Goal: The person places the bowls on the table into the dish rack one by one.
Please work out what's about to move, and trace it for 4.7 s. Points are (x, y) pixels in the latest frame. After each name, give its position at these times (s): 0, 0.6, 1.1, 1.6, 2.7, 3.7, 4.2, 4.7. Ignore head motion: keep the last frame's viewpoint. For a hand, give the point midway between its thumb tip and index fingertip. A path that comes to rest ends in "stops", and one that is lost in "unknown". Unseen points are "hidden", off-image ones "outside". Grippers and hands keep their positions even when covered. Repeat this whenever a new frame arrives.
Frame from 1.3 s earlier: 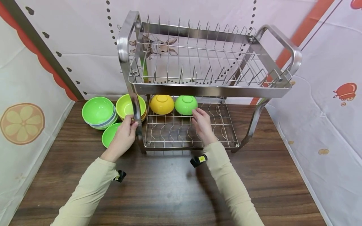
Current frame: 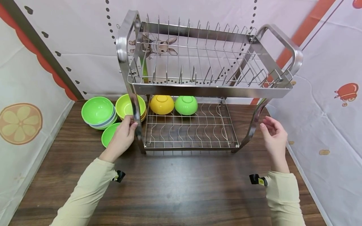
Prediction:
green plastic bowl: (114, 135) (114, 135) (114, 135) (114, 135) (114, 135) (118, 137) (114, 146) (119, 160)
left hand: (133, 121) (133, 121) (133, 120) (118, 121) (101, 133) (99, 134) (99, 138) (109, 147)
right hand: (260, 120) (252, 122) stops

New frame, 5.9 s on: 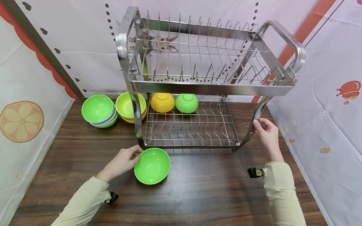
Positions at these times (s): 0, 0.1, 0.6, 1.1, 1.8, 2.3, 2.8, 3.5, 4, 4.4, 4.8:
green plastic bowl: (152, 166) (154, 164) (162, 162) (166, 160) (168, 160) (168, 159) (169, 159) (171, 157) (175, 151) (187, 133) (198, 118)
left hand: (138, 155) (140, 154) (147, 153) (150, 151) (152, 151) (153, 151) (155, 149) (131, 123) (137, 122) stops
right hand: (254, 121) (254, 121) (257, 118) (194, 147) (170, 177) (174, 176) (173, 175) (175, 173) (180, 165) (188, 146) (203, 125)

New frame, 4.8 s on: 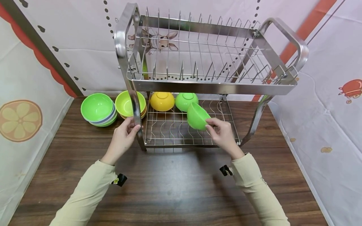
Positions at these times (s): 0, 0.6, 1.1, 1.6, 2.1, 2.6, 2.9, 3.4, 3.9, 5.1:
green plastic bowl: (198, 117) (206, 113) (210, 106) (214, 103) (212, 103) stops
right hand: (203, 125) (215, 115) (220, 111) (222, 107) (219, 106) (217, 107) (217, 105) (216, 106) (215, 107) (217, 104)

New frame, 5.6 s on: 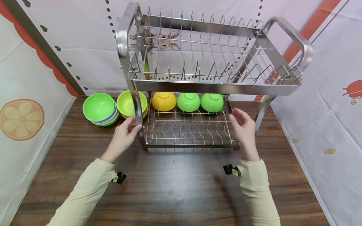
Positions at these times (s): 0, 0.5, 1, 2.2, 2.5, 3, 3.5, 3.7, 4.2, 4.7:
left hand: (137, 123) (138, 123) (138, 123) (114, 109) (99, 103) (84, 102) (80, 107) (80, 108) (77, 107) (76, 106)
right hand: (230, 112) (260, 119) (253, 120) stops

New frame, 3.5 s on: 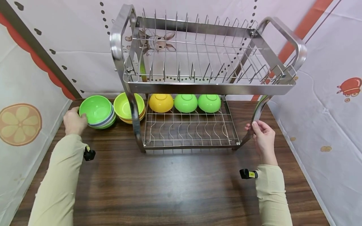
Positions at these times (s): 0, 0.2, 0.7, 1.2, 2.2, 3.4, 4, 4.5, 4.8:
green plastic bowl: (95, 110) (95, 110) (95, 110) (94, 110) (95, 128) (129, 167) (145, 165) (151, 164) (155, 162)
left hand: (76, 110) (76, 111) (73, 110) (72, 109) (80, 116) (119, 151) (131, 152) (137, 151) (139, 150)
right hand: (251, 121) (251, 121) (252, 121) (252, 122) (251, 121) (251, 122) (252, 121) (254, 120) (222, 130)

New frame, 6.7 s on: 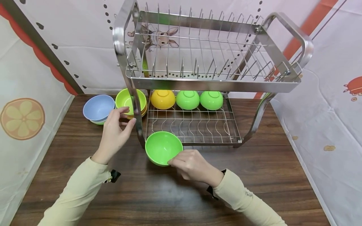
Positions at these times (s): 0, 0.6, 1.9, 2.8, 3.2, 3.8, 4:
green plastic bowl: (164, 149) (163, 141) (159, 125) (158, 122) stops
right hand: (169, 165) (168, 154) (164, 132) (161, 129) (160, 129) (157, 131) (157, 132)

